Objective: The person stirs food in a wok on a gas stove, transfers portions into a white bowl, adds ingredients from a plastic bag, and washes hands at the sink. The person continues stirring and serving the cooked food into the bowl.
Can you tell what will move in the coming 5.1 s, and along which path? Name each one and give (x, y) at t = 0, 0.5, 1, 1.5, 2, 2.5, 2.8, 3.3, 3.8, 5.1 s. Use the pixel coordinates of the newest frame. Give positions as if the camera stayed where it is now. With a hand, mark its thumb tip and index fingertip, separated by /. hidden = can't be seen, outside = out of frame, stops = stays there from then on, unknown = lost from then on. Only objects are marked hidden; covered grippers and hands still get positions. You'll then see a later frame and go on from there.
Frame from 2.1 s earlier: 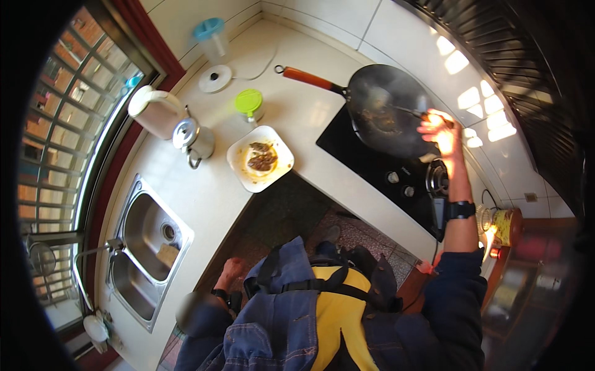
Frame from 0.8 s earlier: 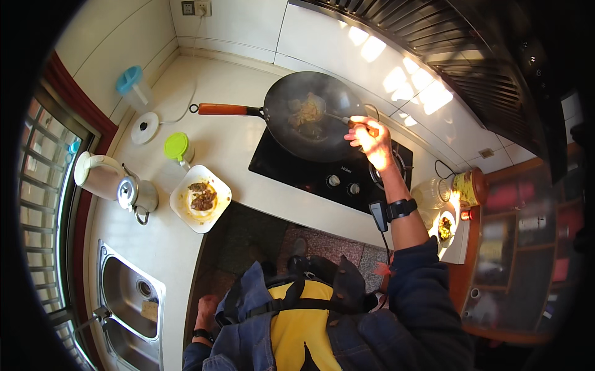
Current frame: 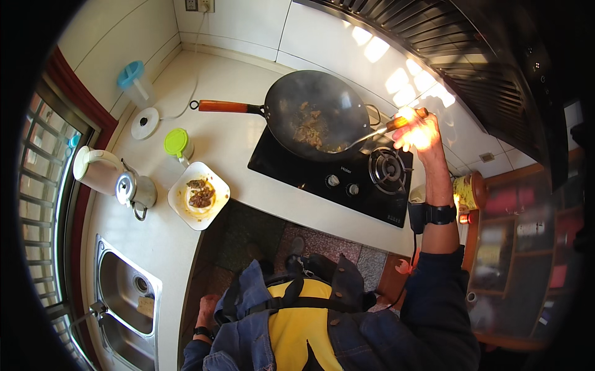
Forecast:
metal spatula with wooden handle: (374, 134) (367, 140) (339, 115) (343, 116) (363, 116) (370, 130) (338, 134) (341, 142) (360, 133) (346, 107)
right hand: (408, 103)/(388, 111) (394, 122)/(388, 129) (355, 125)/(351, 120) (358, 108)/(354, 108) (393, 113)/(387, 114) (390, 115)/(387, 120) (375, 123)/(364, 125) (379, 119)/(367, 130) (399, 120)/(388, 126) (364, 103)/(359, 103)

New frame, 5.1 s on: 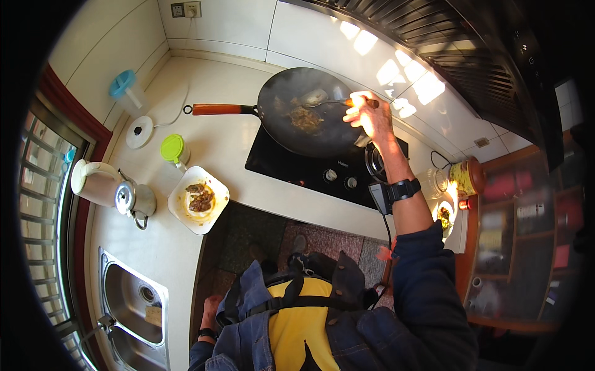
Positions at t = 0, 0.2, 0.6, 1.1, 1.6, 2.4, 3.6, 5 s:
metal spatula with wooden handle: (338, 101) (335, 112) (333, 108) (329, 105) (335, 111) (334, 114) (344, 135) (366, 109)
left hand: (221, 299)/(222, 299) (220, 297)/(220, 297) (221, 298)/(222, 298) (222, 301)/(222, 300) (221, 300)/(219, 299) (220, 296)/(218, 295) (218, 294)/(219, 292) (232, 305)/(231, 304)
right hand: (356, 96)/(351, 97) (354, 101)/(351, 105) (351, 95)/(350, 102) (343, 88)/(342, 95) (352, 97)/(349, 102) (342, 121)/(338, 118) (371, 114)/(364, 120) (387, 103)/(380, 102)

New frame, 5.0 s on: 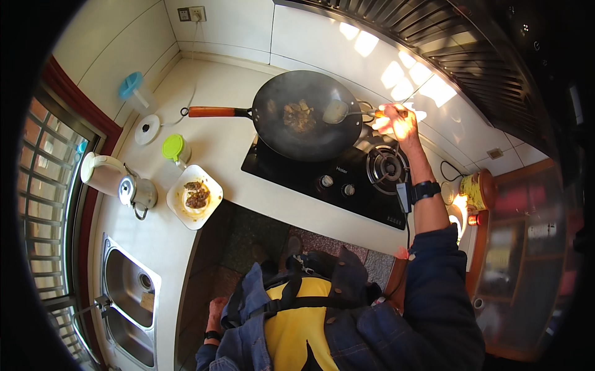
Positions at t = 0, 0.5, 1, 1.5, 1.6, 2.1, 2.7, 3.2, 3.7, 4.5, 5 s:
metal spatula with wooden handle: (364, 113) (318, 126) (318, 119) (322, 134) (314, 141) (321, 149) (321, 149) (321, 149) (322, 150) (359, 123) (306, 155)
white square bowl: (194, 197) (194, 197) (194, 197) (194, 197) (194, 197) (194, 197) (194, 197) (194, 197) (196, 197) (196, 189) (211, 173)
round stove knob: (348, 189) (348, 189) (348, 189) (348, 189) (346, 189) (337, 187) (337, 175) (342, 175) (344, 180) (348, 190) (348, 190)
left hand: (225, 301)/(225, 300) (235, 312)/(235, 312) (231, 304)/(231, 303) (223, 299)/(222, 297) (218, 297)/(218, 295) (206, 297)/(206, 295) (209, 301)/(213, 301) (187, 245)/(188, 242) (186, 222)/(188, 217) (187, 218)/(187, 206) (208, 204)/(208, 191)
right hand: (385, 107)/(379, 106) (338, 149)/(327, 144) (331, 146)/(323, 138) (323, 161)/(318, 152) (317, 173)/(309, 162) (334, 187)/(340, 183) (325, 175)/(333, 180) (336, 175)/(340, 174) (332, 183)/(318, 166) (375, 122)/(375, 123) (345, 134)/(336, 137)

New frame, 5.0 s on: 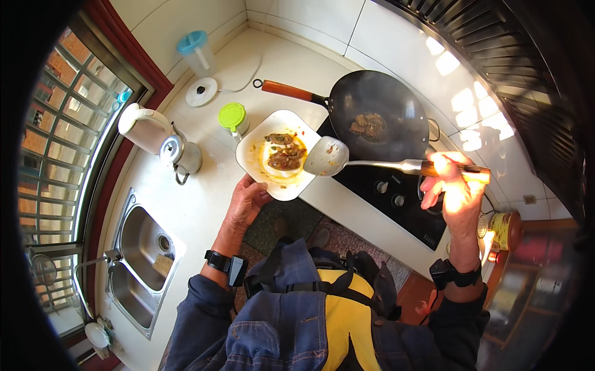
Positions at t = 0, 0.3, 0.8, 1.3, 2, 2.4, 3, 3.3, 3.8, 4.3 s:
metal spatula with wooden handle: (395, 165) (379, 165) (386, 150) (436, 152) (407, 144) (394, 140) (388, 131) (393, 135) (420, 139) (410, 144)
white square bowl: (281, 155) (290, 159) (293, 161) (300, 155) (303, 151) (309, 146) (309, 140) (312, 136) (324, 133) (323, 128)
left hand: (264, 184)/(266, 171) (274, 188)/(275, 172) (274, 190)/(277, 175) (273, 185)/(274, 169) (276, 184)/(275, 167) (280, 178)/(280, 162) (281, 170)/(282, 155) (286, 164)/(287, 150) (303, 156)/(306, 143) (307, 157)/(308, 140)
right hand: (443, 159)/(431, 157) (410, 150)/(401, 154) (419, 158)/(410, 150) (470, 150)/(459, 151) (442, 154)/(435, 151) (427, 156)/(419, 153) (425, 151)/(416, 146) (435, 157)/(426, 152) (480, 155)/(467, 150) (467, 153)/(453, 149)

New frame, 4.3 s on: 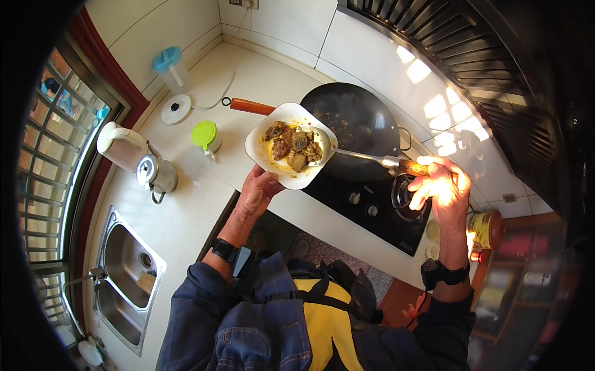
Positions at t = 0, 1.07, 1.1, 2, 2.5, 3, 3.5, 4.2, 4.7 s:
metal spatula with wooden handle: (377, 159) (393, 167) (390, 167) (365, 138) (365, 142) (372, 156) (397, 143) (362, 138) (361, 139)
white square bowl: (291, 146) (264, 160) (264, 160) (266, 161) (267, 159) (278, 153) (281, 155) (272, 160) (269, 160)
left hand: (276, 174)/(277, 157) (249, 190)/(248, 174) (248, 191)/(248, 175) (251, 191)/(250, 175) (253, 188)/(252, 172) (263, 182)/(265, 167) (264, 184)/(265, 168) (255, 190)/(256, 174) (253, 190)/(253, 174)
right hand: (435, 165)/(421, 162) (437, 164)/(428, 167) (433, 164)/(424, 166) (405, 160)/(396, 155) (407, 163)/(398, 157) (432, 165)/(419, 162) (444, 158)/(434, 155) (402, 155)/(391, 152) (402, 156)/(392, 152)

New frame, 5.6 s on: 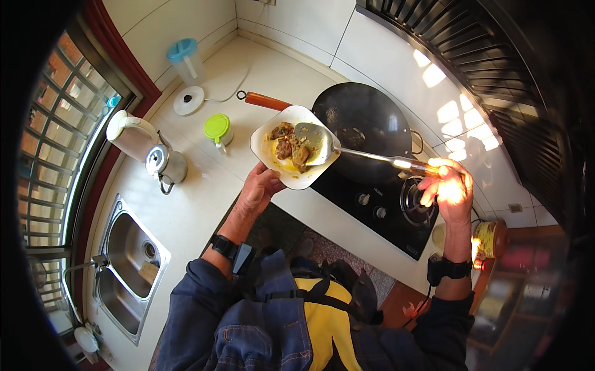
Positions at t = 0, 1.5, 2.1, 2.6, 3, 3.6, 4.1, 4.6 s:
metal spatula with wooden handle: (379, 158) (391, 156) (379, 132) (389, 154) (392, 159) (412, 149) (398, 139) (372, 131)
white square bowl: (295, 147) (284, 154) (291, 151) (294, 149) (294, 150) (297, 151) (290, 154) (281, 161)
left hand: (278, 173)/(282, 159) (264, 181)/(265, 167) (273, 178)/(273, 163) (278, 175)/(281, 161) (276, 176)/(280, 161) (278, 176)/(280, 163) (269, 182)/(271, 166) (264, 191)/(263, 173)
right hand: (446, 169)/(431, 162) (430, 169)/(421, 167) (429, 155)/(419, 150) (457, 159)/(445, 157) (451, 183)/(445, 177) (481, 175)/(467, 166) (428, 155)/(418, 149) (387, 159)/(383, 144)

